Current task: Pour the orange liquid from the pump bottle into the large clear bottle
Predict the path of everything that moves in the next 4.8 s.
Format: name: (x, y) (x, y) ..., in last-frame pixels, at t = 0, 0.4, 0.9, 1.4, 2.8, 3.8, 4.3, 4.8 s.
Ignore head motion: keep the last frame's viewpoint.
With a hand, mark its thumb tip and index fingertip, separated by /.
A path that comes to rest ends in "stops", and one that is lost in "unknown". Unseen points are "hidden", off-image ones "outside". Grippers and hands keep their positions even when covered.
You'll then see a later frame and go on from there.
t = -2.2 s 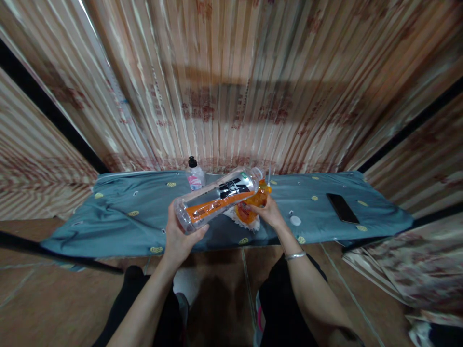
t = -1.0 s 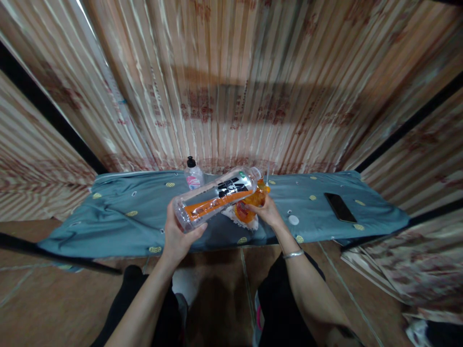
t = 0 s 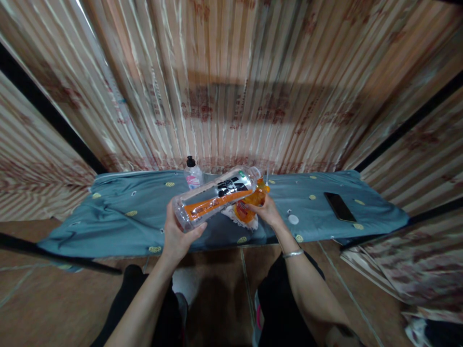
left hand: (206, 221)/(183, 198) (205, 221)/(183, 198) (206, 222)/(183, 197) (206, 221)/(184, 197) (206, 221)/(184, 199) (204, 220)/(191, 203) (200, 223)/(192, 206) (204, 218)/(197, 207)

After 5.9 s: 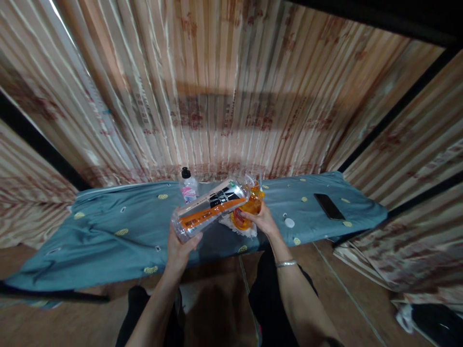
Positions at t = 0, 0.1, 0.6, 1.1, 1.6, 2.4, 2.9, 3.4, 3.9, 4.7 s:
left hand: (201, 232)/(185, 210) (202, 231)/(182, 207) (201, 229)/(177, 204) (200, 229)/(185, 212) (197, 229)/(183, 215) (196, 227)/(182, 213) (194, 226)/(181, 213) (192, 226)/(179, 210) (192, 226)/(177, 209) (191, 226)/(176, 207)

